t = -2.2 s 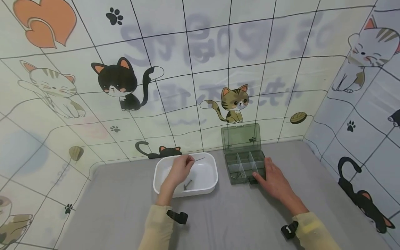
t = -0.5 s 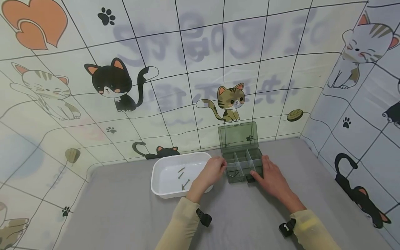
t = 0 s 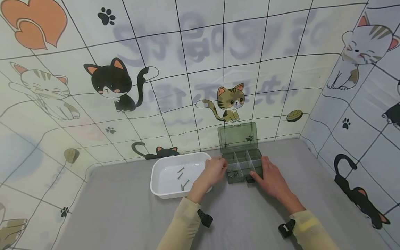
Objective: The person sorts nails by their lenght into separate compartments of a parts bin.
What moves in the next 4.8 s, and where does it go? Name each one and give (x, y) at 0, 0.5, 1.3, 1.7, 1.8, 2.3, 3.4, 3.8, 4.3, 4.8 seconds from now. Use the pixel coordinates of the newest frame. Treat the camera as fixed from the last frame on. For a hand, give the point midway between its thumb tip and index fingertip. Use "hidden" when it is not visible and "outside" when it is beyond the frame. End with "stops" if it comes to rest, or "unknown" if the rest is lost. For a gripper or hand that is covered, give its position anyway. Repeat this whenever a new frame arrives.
long metal nail: (180, 176) (180, 176) (180, 176) (180, 176) (180, 176) (180, 176) (181, 172) (184, 168) (191, 164) (199, 163)
left hand: (229, 167) (219, 162) (189, 167) (182, 170) (181, 171) (182, 176) (183, 174) (184, 171) (191, 166) (199, 165)

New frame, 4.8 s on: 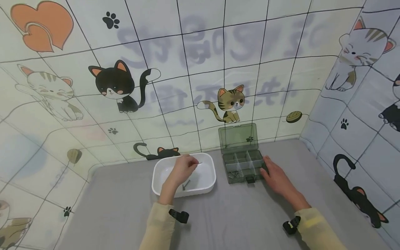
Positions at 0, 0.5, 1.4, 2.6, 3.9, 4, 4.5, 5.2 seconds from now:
long metal nail: (200, 163) (216, 163) hidden hidden hidden hidden hidden hidden
left hand: (200, 165) (217, 164) (242, 166) (227, 167) (181, 170) (181, 171) (183, 171) (184, 173)

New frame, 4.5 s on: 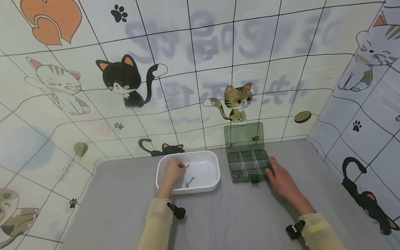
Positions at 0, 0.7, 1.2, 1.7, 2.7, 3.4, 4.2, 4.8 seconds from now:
long metal nail: (186, 167) (187, 168) (189, 168) (195, 165) (223, 165) hidden hidden hidden
left hand: (187, 169) (188, 170) (190, 170) (196, 168) (223, 167) (244, 167) (250, 167) (241, 169)

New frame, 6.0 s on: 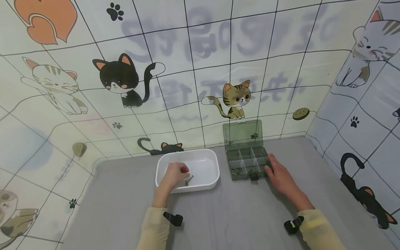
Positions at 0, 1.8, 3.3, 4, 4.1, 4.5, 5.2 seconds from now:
long metal nail: (191, 178) (192, 173) (228, 166) hidden hidden hidden hidden
left hand: (191, 174) (195, 173) (229, 167) (244, 168) (247, 167) (252, 164) (251, 163)

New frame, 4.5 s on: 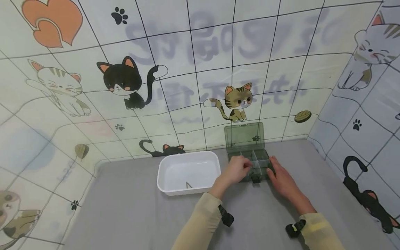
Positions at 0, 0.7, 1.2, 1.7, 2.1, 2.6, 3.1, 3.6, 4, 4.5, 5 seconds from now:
short metal nail: (189, 185) (189, 185) (189, 185) (189, 185) (189, 185) (189, 185) (191, 185) (193, 181) (198, 170) (217, 165) (241, 170)
left hand: (254, 166) (253, 165) (242, 166) (220, 166) (196, 178) (192, 186) (193, 186) (193, 182) (200, 171) (217, 167) (241, 170)

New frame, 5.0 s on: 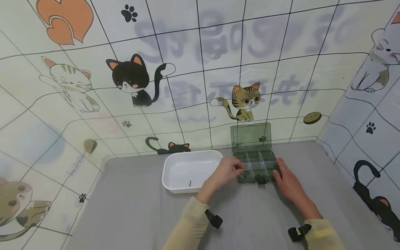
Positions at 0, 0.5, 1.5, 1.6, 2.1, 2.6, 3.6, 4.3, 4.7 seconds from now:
short metal nail: (246, 170) (256, 171) hidden hidden hidden hidden hidden hidden hidden
short metal nail: (190, 183) (190, 183) (190, 183) (190, 183) (190, 183) (190, 183) (190, 183) (194, 179) (196, 171)
left hand: (247, 170) (256, 170) (255, 168) (252, 168) (226, 166) (205, 170) (194, 185) (196, 177) (198, 172)

